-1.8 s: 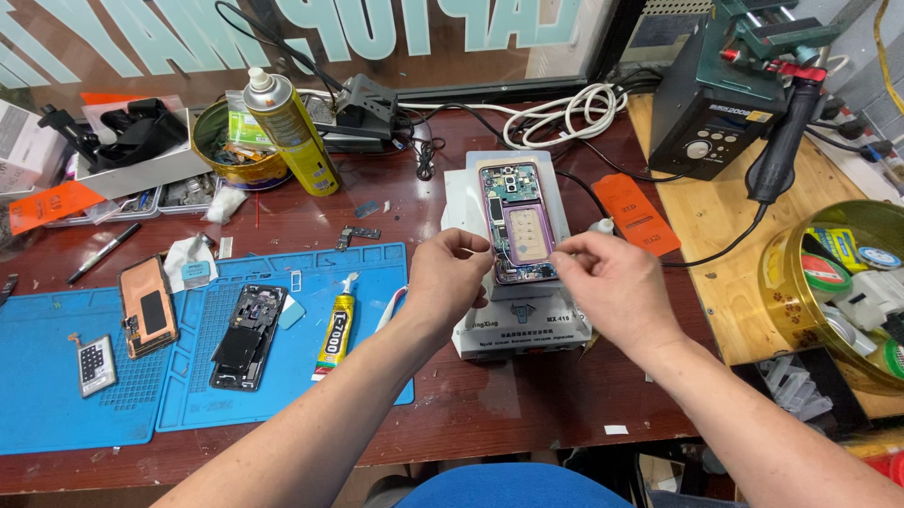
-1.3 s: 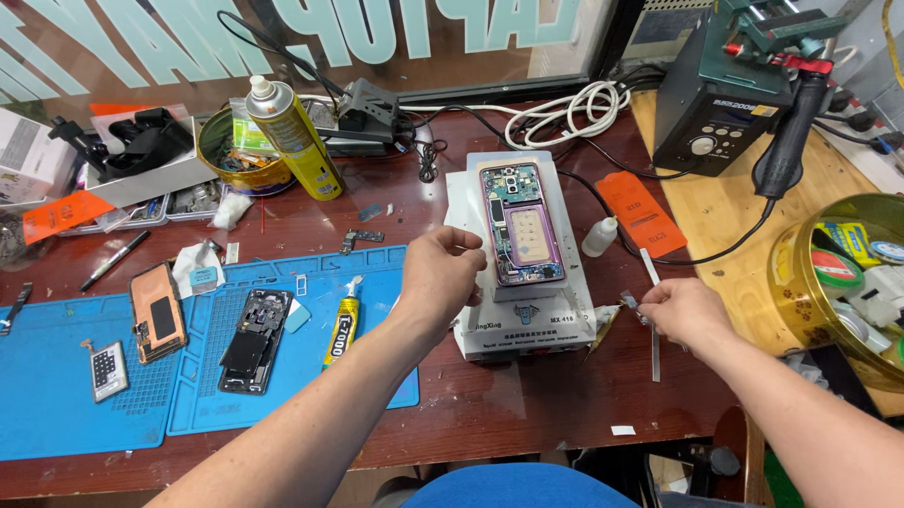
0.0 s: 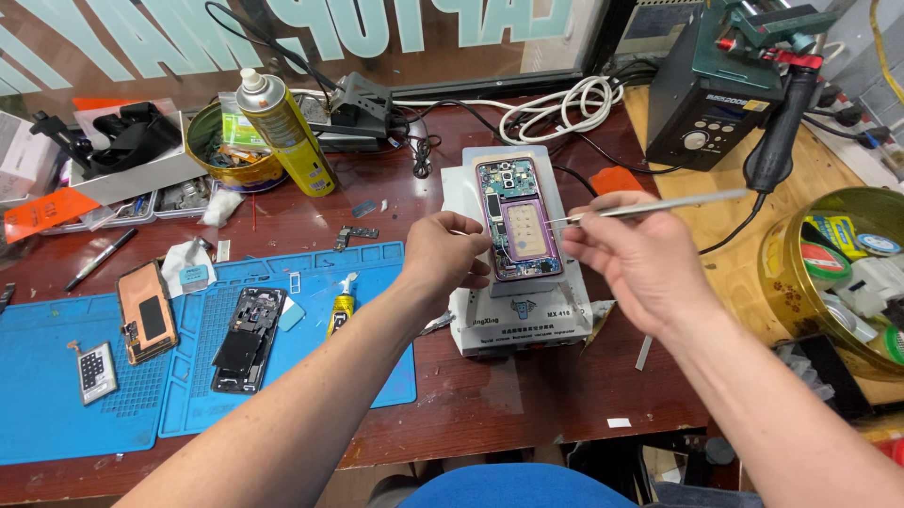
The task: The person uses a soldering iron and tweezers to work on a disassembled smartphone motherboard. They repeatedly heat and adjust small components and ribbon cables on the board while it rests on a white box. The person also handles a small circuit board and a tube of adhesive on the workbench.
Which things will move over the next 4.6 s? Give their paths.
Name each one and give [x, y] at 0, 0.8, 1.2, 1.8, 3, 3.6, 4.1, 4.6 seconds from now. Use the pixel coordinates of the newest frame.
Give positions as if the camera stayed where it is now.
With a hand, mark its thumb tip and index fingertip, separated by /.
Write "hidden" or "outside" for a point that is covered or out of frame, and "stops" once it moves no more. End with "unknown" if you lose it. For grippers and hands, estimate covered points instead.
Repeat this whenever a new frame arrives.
long metal tweezers: [650, 207] [578, 252] [578, 246] [578, 243] [584, 236] stops
right hand: [591, 214]/[599, 203] [518, 255]/[516, 239] [522, 248]/[521, 238] [521, 246]/[520, 237] [524, 239]/[523, 233] stops

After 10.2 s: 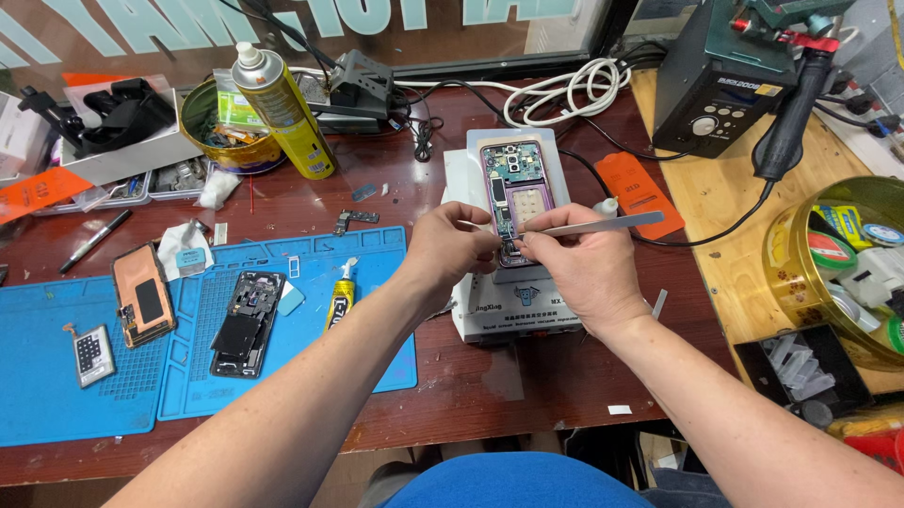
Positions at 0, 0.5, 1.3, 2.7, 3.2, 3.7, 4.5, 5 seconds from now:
long metal tweezers: [588, 227] [586, 227] [603, 214] [598, 219] [594, 226] stops
left hand: [497, 240]/[488, 223] [503, 235]/[483, 220] [497, 240]/[485, 219] [501, 236]/[490, 212] [508, 227]/[491, 214] stops
right hand: [526, 238]/[526, 229] [525, 235]/[524, 228] [538, 221]/[535, 216] [535, 227]/[534, 219] stops

